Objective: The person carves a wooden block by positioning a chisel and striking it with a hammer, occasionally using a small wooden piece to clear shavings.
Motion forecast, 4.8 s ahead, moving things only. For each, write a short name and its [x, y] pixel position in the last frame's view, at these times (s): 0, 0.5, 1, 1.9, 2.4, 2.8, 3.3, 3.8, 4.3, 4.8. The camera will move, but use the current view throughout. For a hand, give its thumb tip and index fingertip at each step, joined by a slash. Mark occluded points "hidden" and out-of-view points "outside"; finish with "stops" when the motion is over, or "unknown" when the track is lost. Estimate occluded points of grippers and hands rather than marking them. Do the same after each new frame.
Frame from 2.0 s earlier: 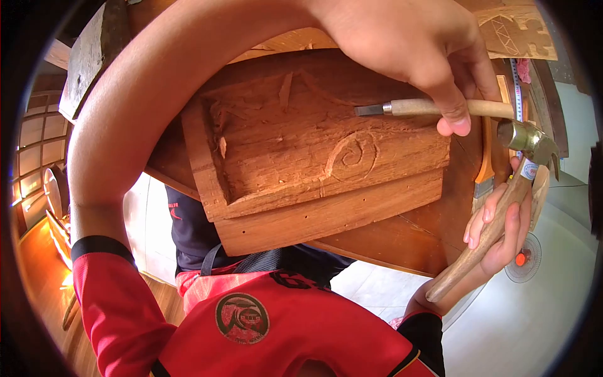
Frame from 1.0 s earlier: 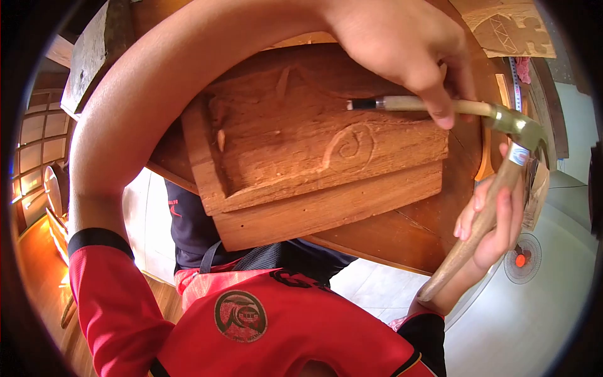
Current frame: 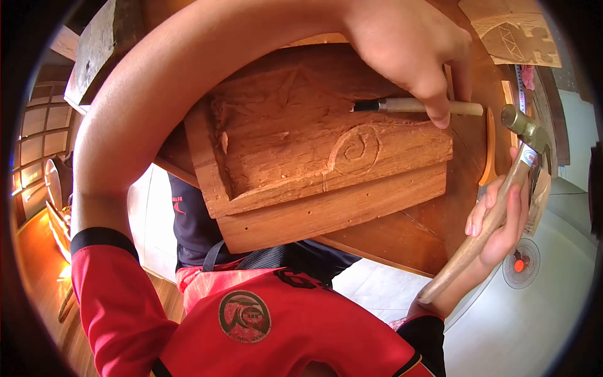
wood-handled carving chisel: [417, 106] [411, 104] [401, 103] [400, 104] [419, 109] [410, 83] [430, 116] [408, 104] [387, 109] [387, 116]
claw hammer with wooden handle: [500, 204] [498, 200] [499, 202] [480, 196] [494, 199] [484, 198] [487, 197] [487, 199] [496, 206] [487, 208]
left hand: [446, 120]/[454, 96] [433, 126]/[438, 103] [421, 136]/[434, 103] [423, 98]/[422, 94] [451, 135]/[444, 112] [457, 83]/[500, 78] [490, 120]/[492, 123] [469, 103]/[476, 96] [431, 112]/[434, 103] [439, 113]/[439, 107]
right hand: [520, 185]/[512, 147] [518, 181]/[510, 145] [515, 183]/[504, 146] [496, 177]/[483, 145] [513, 178]/[501, 142] [500, 174]/[486, 144] [503, 175]/[488, 143] [506, 179]/[494, 142] [512, 190]/[503, 149] [503, 194]/[496, 151]

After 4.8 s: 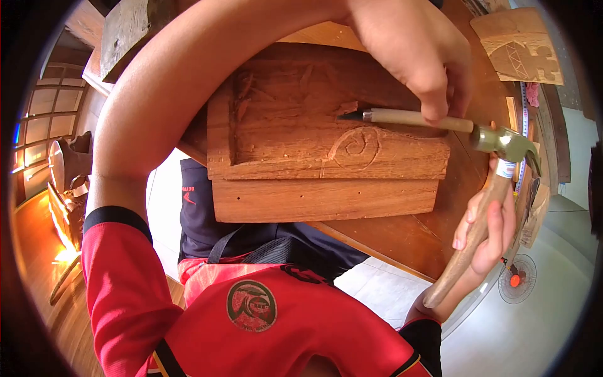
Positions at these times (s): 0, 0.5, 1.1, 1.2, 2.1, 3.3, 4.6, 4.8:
wood-handled carving chisel: [407, 118] [403, 116] [395, 117] [392, 118] [380, 131] [429, 61] [303, 22] [281, 2]
claw hammer with wooden handle: [487, 211] [498, 212] [483, 209] [476, 210] [484, 209] [471, 204] [468, 211] [467, 209]
carved reddish wooden block: [324, 135] [324, 135] [324, 135] [324, 135] [304, 142] [316, 136] [323, 141] [323, 141]
left hand: [451, 115]/[449, 114] [441, 121]/[416, 106] [423, 114]/[414, 109] [414, 125]/[411, 112] [418, 158]/[399, 115] [444, 85]/[438, 71] [288, 7]/[279, 5] [268, 28]/[269, 24]
right hand: [502, 198]/[496, 160] [519, 200]/[512, 162] [498, 196]/[490, 160] [489, 198]/[481, 160] [500, 199]/[488, 160] [487, 190]/[476, 152] [480, 201]/[473, 163] [479, 200]/[472, 162]

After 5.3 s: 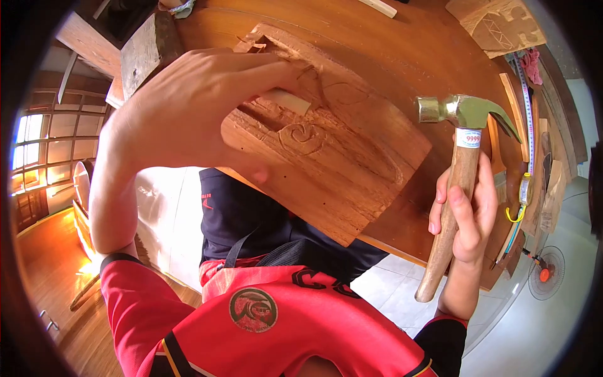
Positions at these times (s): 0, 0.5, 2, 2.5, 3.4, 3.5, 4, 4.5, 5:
wood-handled carving chisel: [283, 99] [343, 115] [403, 85] [406, 104] [416, 90] [416, 85] [420, 82] [410, 77] [409, 75]
claw hammer with wooden handle: [460, 187] [472, 186] [488, 211] [486, 233] [449, 215] [459, 199] [513, 165] [517, 171] [511, 174]
carved reddish wooden block: [309, 132] [336, 124] [326, 120] [326, 120] [333, 135] [332, 137] [330, 142] stops
left hand: [261, 156]/[292, 92] [344, 155]/[336, 108] [445, 83]/[453, 99] [427, 114]/[439, 111] [456, 104]/[458, 104] [457, 89]/[452, 91] [433, 80]/[437, 76] [434, 75]/[455, 82] [432, 58]/[448, 80]
right hand: [453, 183]/[457, 139] [472, 178]/[476, 134] [505, 205]/[506, 167] [509, 224]/[508, 188] [472, 211]/[469, 164] [480, 191]/[475, 146] [530, 149]/[516, 107] [533, 151]/[523, 117] [530, 152]/[521, 120]

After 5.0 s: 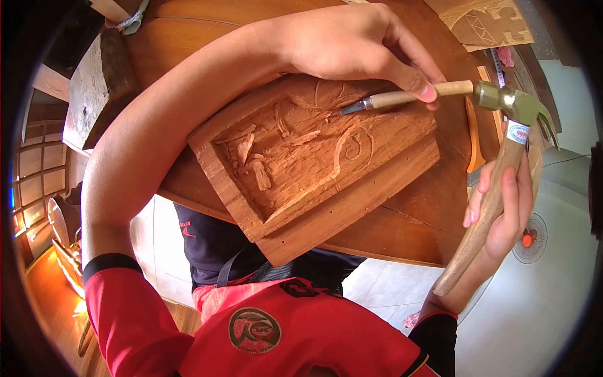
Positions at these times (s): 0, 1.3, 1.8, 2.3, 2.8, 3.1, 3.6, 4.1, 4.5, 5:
wood-handled carving chisel: [406, 96] [395, 104] [406, 109] [404, 118] [407, 114] [400, 111] [388, 111] [389, 110] [378, 112] [396, 110]
claw hammer with wooden handle: [498, 183] [490, 200] [489, 206] [484, 214] [492, 221] [494, 217] [478, 206] [468, 201] [487, 201] [489, 205]
left hand: [438, 84]/[446, 99] [419, 111]/[436, 111] [430, 114]/[446, 113] [446, 143]/[458, 130] [446, 132]/[460, 125] [441, 136]/[452, 124] [417, 115]/[425, 121] [412, 115]/[411, 109] [404, 118]/[417, 111] [427, 115]/[438, 115]
right hand: [518, 165]/[508, 127] [510, 185]/[505, 145] [512, 192]/[504, 152] [505, 205]/[504, 162] [514, 208]/[509, 165] [516, 201]/[512, 162] [497, 191]/[491, 156] [485, 183]/[479, 149] [508, 182]/[501, 147] [510, 185]/[503, 145]

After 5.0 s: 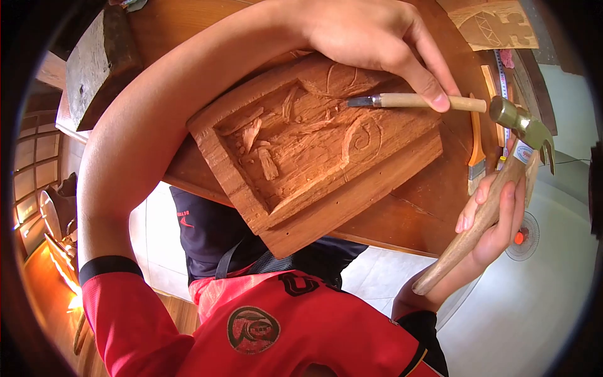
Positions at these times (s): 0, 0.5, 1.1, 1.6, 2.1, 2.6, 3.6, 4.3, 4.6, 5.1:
wood-handled carving chisel: [416, 100] [418, 99] [411, 98] [427, 95] [421, 98] [413, 98] [393, 101] [386, 102] [379, 104] [376, 105]
claw hammer with wooden handle: [495, 197] [487, 203] [486, 201] [495, 200] [498, 207] [501, 211] [485, 190] [471, 191] [466, 195] [465, 197]
left hand: [449, 107]/[454, 108] [460, 131]/[465, 123] [435, 103]/[437, 102] [484, 107]/[489, 111] [454, 106]/[468, 109] [450, 105]/[454, 108] [415, 103]/[420, 98] [402, 105]/[414, 89] [396, 127]/[414, 107] [401, 127]/[415, 106]
right hand: [515, 179]/[508, 141] [507, 191]/[502, 151] [512, 193]/[509, 155] [520, 189]/[515, 148] [518, 194]/[514, 155] [520, 195]/[515, 156] [504, 168]/[490, 135] [489, 164]/[473, 132] [485, 169]/[469, 137] [482, 172]/[466, 140]

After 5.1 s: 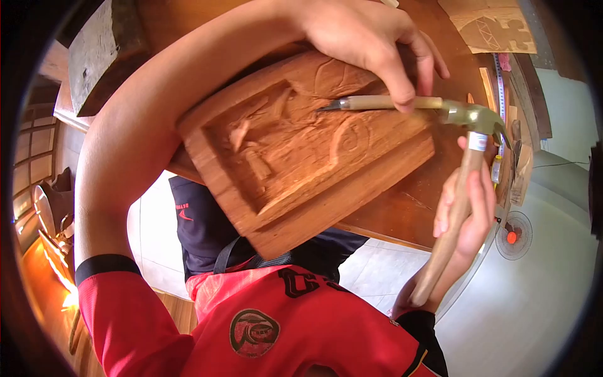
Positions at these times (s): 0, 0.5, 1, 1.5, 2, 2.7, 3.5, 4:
wood-handled carving chisel: [381, 102] [380, 104] [375, 105] [372, 108] [365, 111] stops
claw hammer with wooden handle: [463, 192] [463, 194] [465, 193] [454, 199] [452, 199] [465, 202] [459, 207] [442, 209]
left hand: [409, 122]/[419, 104] [405, 119]/[413, 94] [384, 124]/[402, 95] [397, 131]/[398, 100] [409, 59]/[409, 77] [405, 62]/[407, 78] [400, 63]/[403, 78] [404, 67]/[409, 79]
right hand: [480, 168]/[464, 138] [480, 173]/[465, 142] [486, 167]/[468, 137] [477, 176]/[459, 146] [470, 176]/[451, 146] [488, 180]/[471, 146] [481, 184]/[464, 154] [463, 185]/[446, 153]

